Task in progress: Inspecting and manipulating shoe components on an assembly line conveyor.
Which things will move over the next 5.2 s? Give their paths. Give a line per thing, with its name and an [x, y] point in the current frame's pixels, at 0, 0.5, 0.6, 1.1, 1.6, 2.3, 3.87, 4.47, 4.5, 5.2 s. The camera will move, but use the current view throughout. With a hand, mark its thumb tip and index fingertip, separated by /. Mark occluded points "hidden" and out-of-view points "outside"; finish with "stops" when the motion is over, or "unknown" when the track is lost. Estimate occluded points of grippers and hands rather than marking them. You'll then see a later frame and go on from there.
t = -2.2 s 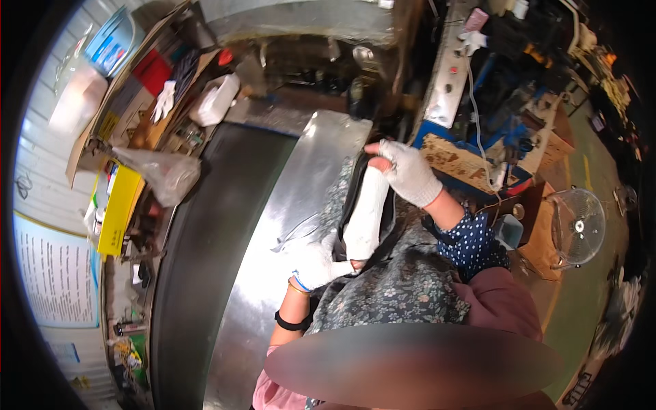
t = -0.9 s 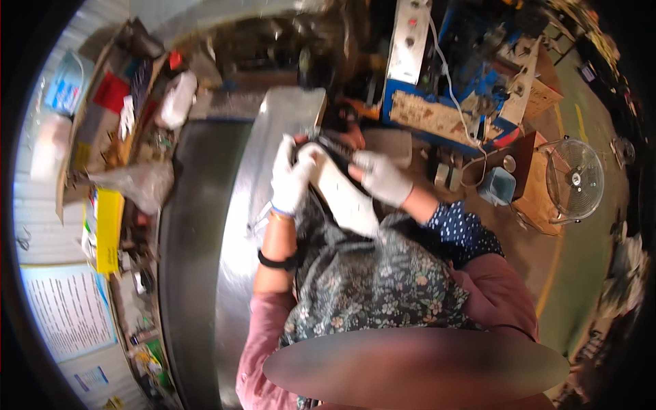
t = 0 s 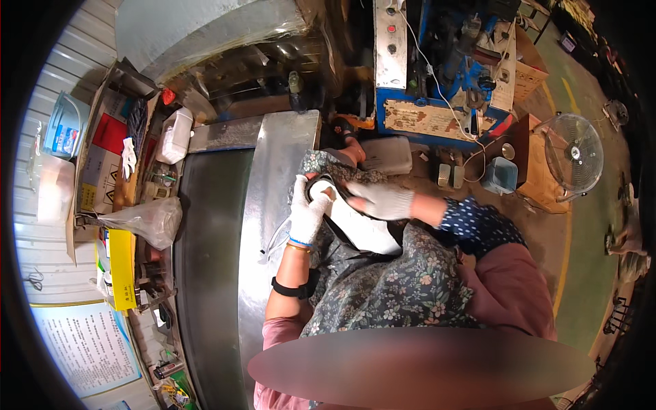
black shoe with white insole on a last: [354, 218] [325, 216] [326, 213] [330, 206] [327, 216] [342, 208] [346, 210] [359, 216] [362, 215] [344, 185]
left hand: [325, 193]/[316, 175] [307, 204]/[292, 198] [306, 205]/[292, 199] [316, 225]/[312, 229] [281, 200]/[291, 176] [318, 193]/[313, 178] [333, 193]/[317, 170] [359, 197]/[334, 165] [362, 195]/[335, 164] [303, 224]/[291, 216]
right hand: [350, 207]/[347, 189] [328, 218]/[330, 183] [329, 222]/[333, 183] [332, 214]/[342, 176] [343, 230]/[337, 186] [323, 183]/[317, 183] [329, 178]/[313, 173] [359, 139]/[325, 161] [360, 135]/[327, 158] [400, 158]/[382, 165]

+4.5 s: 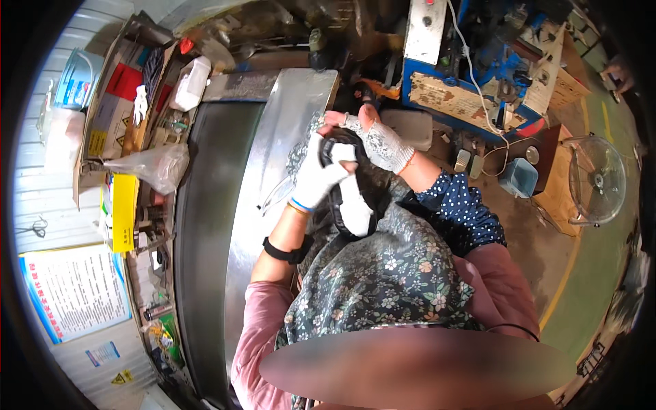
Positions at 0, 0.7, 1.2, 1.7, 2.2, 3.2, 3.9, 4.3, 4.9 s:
black shoe with white insole on a last: [348, 186] [339, 151] [242, 47] hidden hidden hidden hidden hidden hidden
left hand: [355, 165]/[333, 129] [299, 184]/[289, 174] [303, 183]/[293, 174] [294, 170]/[296, 162] [374, 178]/[379, 172] [420, 191]/[447, 169] [454, 408]/[488, 409] [404, 375]/[435, 383] [374, 120]/[369, 117]
right hand: [361, 102]/[326, 121] [405, 134]/[386, 138] [269, 84]/[266, 70] [462, 124]/[465, 116] [482, 101]/[502, 101] [485, 106]/[483, 108] stops

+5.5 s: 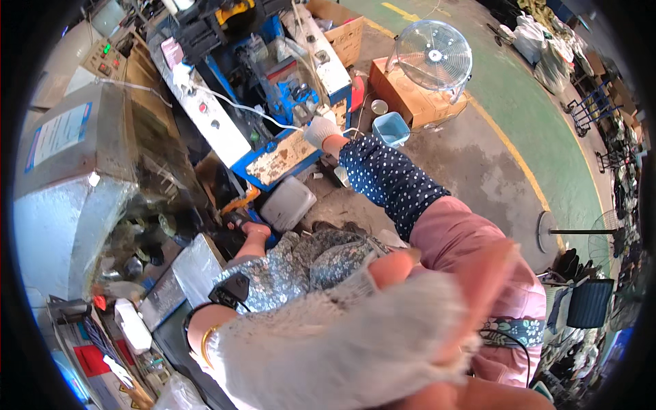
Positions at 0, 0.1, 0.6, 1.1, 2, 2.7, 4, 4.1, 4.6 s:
left hand: [300, 241]/[310, 213] [343, 281]/[367, 240] [419, 300]/[470, 302] [288, 292]/[276, 280] [292, 288]/[281, 280] stops

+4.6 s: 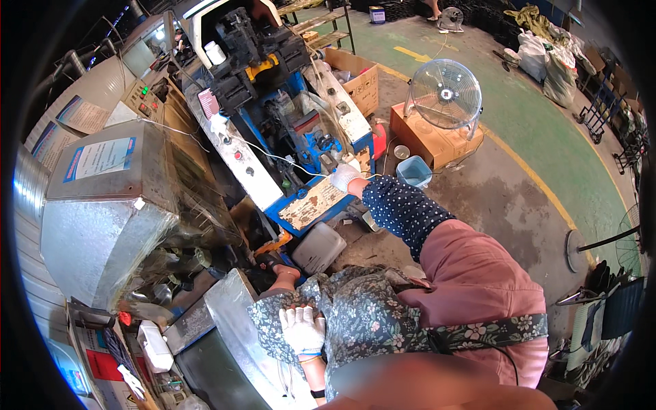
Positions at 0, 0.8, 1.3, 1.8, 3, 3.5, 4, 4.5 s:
left hand: [320, 317]/[309, 311] [321, 318]/[310, 311] [321, 319]/[310, 312] [321, 320]/[310, 312] outside [308, 376]/[294, 371] [305, 384]/[292, 379] [306, 383]/[295, 377]
right hand: [332, 176]/[339, 177] [332, 175]/[339, 177] [332, 176]/[340, 179] [332, 176]/[340, 178] [347, 168]/[348, 164] [344, 157]/[351, 154] [337, 152]/[343, 152] [337, 155]/[345, 160]

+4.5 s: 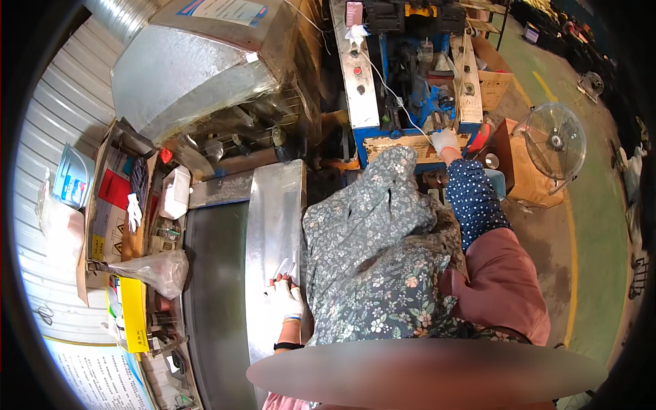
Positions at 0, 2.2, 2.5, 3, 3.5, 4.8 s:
left hand: [294, 287]/[289, 277] [291, 285]/[285, 274] [303, 260]/[298, 253] [380, 212]/[373, 199] [381, 237]/[381, 237] [277, 326]/[273, 321]
right hand: [434, 132]/[438, 140] [418, 191]/[417, 191] [404, 234]/[402, 234] [397, 216]/[400, 203] [399, 225]/[402, 218] [377, 217]/[375, 206]

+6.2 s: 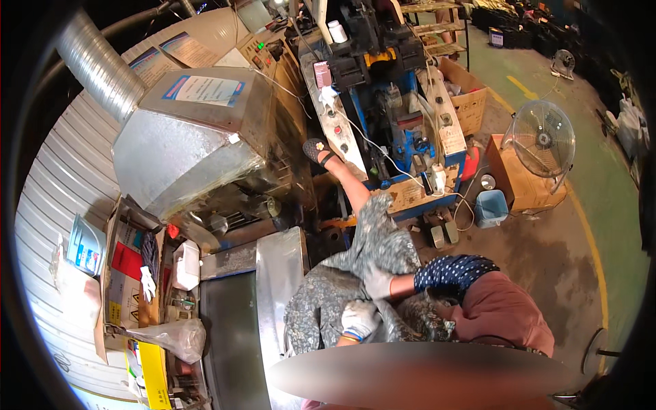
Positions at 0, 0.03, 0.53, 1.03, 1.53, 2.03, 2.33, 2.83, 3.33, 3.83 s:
right hand: [375, 293]/[375, 283] [375, 299]/[376, 289] [379, 313]/[379, 307] [378, 315]/[380, 308] [378, 313]/[379, 306] [379, 312]/[378, 306] stops

